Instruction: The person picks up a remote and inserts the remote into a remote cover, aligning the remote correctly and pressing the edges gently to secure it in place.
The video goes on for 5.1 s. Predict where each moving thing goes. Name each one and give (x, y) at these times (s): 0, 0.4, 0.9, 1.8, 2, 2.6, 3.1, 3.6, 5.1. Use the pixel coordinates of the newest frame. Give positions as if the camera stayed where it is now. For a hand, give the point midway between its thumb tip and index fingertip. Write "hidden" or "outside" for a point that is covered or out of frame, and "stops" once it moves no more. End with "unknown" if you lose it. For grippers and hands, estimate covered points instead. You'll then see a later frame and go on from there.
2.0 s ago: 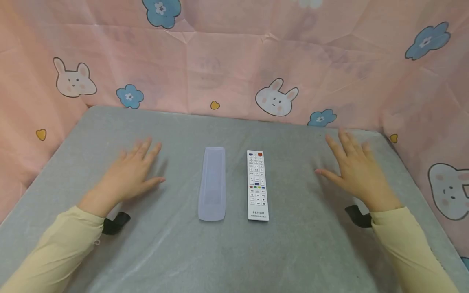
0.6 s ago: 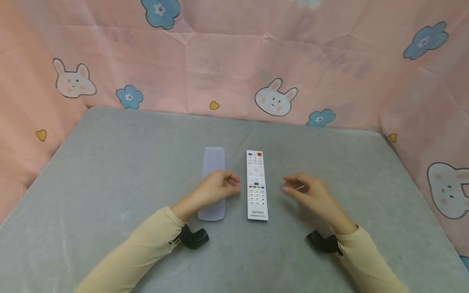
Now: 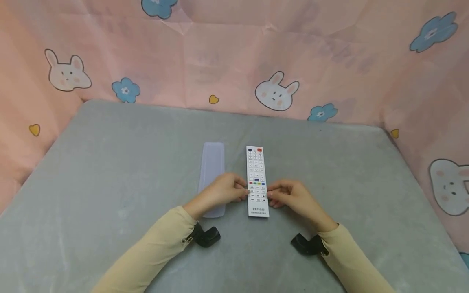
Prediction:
white and purple remote control: (256, 180) (257, 180) (257, 180) (262, 171) (261, 170) (261, 171) (261, 172) (260, 173) (269, 172)
left hand: (254, 190) (255, 191) (255, 192) (257, 185) (257, 184) (257, 185) (261, 186) (265, 188) (268, 187)

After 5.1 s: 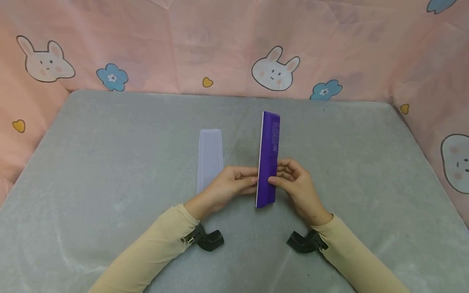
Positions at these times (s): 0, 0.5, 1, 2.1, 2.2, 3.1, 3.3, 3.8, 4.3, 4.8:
white and purple remote control: (268, 160) (265, 161) (262, 160) (259, 161) (259, 162) (256, 167) stops
left hand: (267, 176) (269, 179) (266, 176) (261, 173) stops

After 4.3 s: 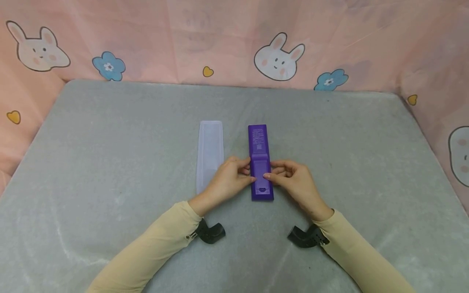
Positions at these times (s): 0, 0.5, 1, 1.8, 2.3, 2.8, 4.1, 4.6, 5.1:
left hand: (259, 168) (259, 168) (260, 167) (209, 157) (205, 161) (206, 164) (214, 165) (216, 170) (223, 170)
right hand: (274, 169) (275, 169) (276, 167) (264, 165) (238, 167) (232, 171) (234, 166) (235, 163) (227, 168)

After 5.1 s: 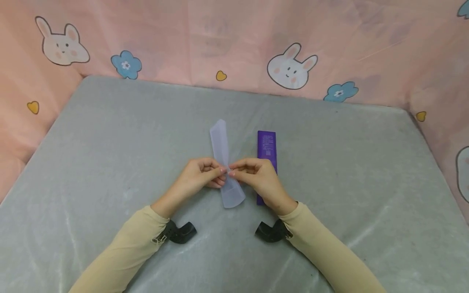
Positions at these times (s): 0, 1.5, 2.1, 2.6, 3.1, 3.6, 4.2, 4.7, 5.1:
translucent silicone remote cover: (225, 164) (220, 159) (222, 160) (220, 167) (217, 162) stops
left hand: (232, 172) (221, 164) (220, 163) (223, 160) (220, 154) stops
right hand: (236, 170) (239, 167) (247, 158) (242, 165) (241, 170) (244, 167) (277, 166) (285, 169) (282, 172)

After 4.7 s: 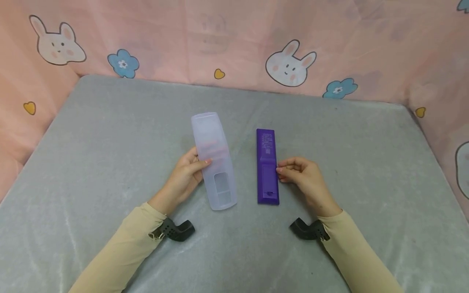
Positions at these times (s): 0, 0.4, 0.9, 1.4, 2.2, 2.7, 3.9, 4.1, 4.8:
white and purple remote control: (267, 165) (266, 165) (265, 166) (261, 166) (257, 169) (256, 166) (257, 168) (258, 168) (267, 168)
translucent silicone remote cover: (214, 161) (215, 161) (215, 161) (214, 161) (215, 161) (215, 161) (214, 161) (214, 161) (224, 143)
left hand: (219, 153) (219, 154) (220, 154) (220, 154) (219, 155) (219, 154) (219, 155) (218, 154) (229, 136)
right hand: (284, 168) (281, 171) (277, 175) (273, 179) (272, 179) (269, 176) (268, 176) (270, 176) (275, 169)

